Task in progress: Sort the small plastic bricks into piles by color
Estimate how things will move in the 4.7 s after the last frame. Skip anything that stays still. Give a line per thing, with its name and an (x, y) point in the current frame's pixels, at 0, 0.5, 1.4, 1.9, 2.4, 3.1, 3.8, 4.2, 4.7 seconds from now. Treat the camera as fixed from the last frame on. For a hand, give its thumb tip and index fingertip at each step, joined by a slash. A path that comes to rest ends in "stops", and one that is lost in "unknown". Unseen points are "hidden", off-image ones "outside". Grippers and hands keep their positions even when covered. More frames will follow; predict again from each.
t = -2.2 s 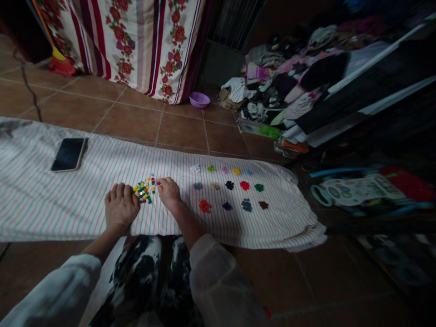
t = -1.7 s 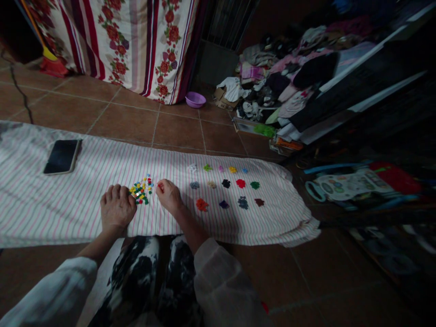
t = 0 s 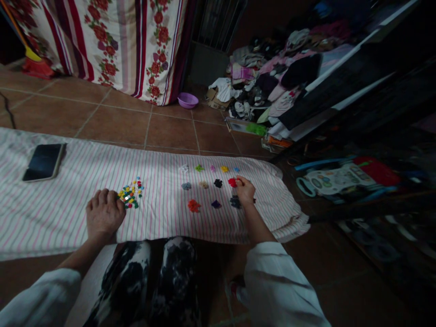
right hand: (238, 180)/(235, 179) (237, 180)/(233, 178) (234, 184)/(230, 177) (234, 183)/(230, 177) (232, 178)/(225, 171) (158, 191)/(150, 189) (146, 189)/(140, 184) stops

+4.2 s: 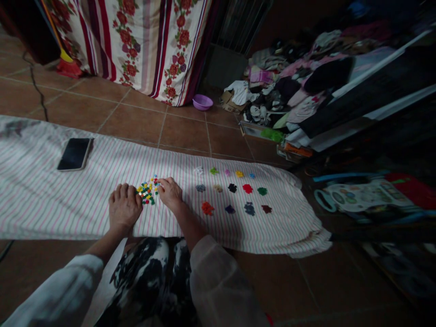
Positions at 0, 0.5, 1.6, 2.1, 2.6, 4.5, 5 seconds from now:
small light blue brick: hidden (157, 191) (162, 189) (179, 182) (214, 181) (256, 178) (255, 177)
right hand: (160, 186)/(156, 182) (160, 187)/(156, 183) (163, 190)/(161, 187) (179, 185)/(176, 183) (215, 183)/(212, 180) (255, 180)/(252, 177) (254, 180)/(252, 174)

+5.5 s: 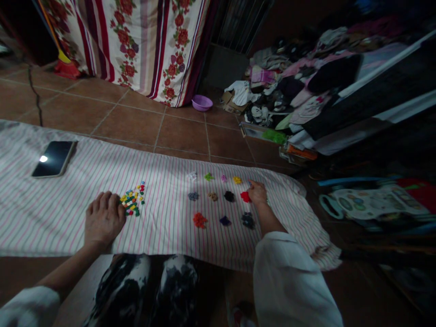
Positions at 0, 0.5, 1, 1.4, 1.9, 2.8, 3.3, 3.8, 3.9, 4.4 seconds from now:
small white brick: hidden hidden hidden hidden hidden hidden hidden (140, 196) (140, 196) (157, 186)
right hand: (250, 188)/(246, 181) (253, 187)/(250, 179) (257, 187)/(253, 181) (245, 188)/(240, 183) (214, 193)/(207, 188) (148, 204)/(145, 199) (138, 198)/(139, 194) (140, 198)/(138, 196) (141, 198)/(139, 195) (158, 189)/(154, 185)

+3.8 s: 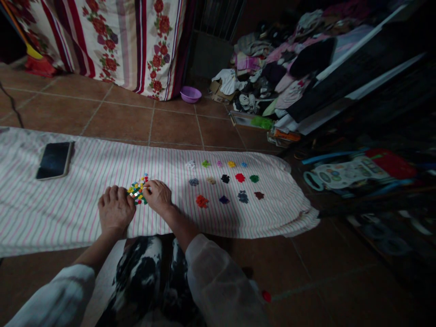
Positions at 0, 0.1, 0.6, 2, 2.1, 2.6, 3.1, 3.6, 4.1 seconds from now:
small white brick: (145, 187) (145, 187) (159, 177) (193, 162) (193, 162) hidden hidden hidden hidden
right hand: (146, 189)/(143, 188) (146, 189)/(144, 187) (161, 179)/(157, 176) (195, 163)/(191, 162) (195, 164)/(191, 162) (192, 165)/(186, 162) (164, 180)/(158, 179) (147, 185)/(141, 182) (145, 188)/(140, 187)

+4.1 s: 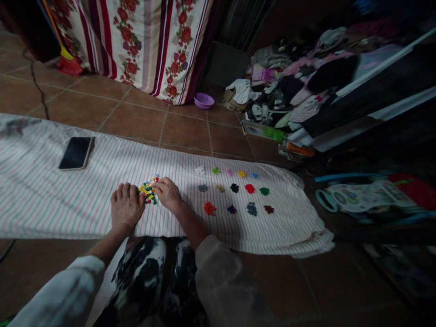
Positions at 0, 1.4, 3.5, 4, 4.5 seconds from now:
small green brick: (153, 188) (165, 190) (268, 191) (267, 190) hidden
right hand: (155, 188)/(150, 187) (168, 194)/(163, 192) (271, 192)/(266, 189) (270, 192)/(264, 188) (268, 195)/(265, 187)

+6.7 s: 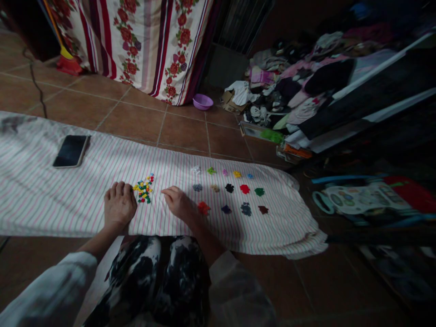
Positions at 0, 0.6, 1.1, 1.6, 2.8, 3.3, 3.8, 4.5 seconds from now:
small dark green brick: hidden hidden hidden hidden (155, 184) (154, 185) (157, 186) (173, 185)
right hand: (169, 194)/(162, 193) (152, 190)/(147, 185) (154, 186)/(150, 182) (151, 185)/(150, 183) (156, 187)/(153, 184) (156, 188)/(154, 186) (159, 189)/(155, 184) (173, 187)/(170, 184)

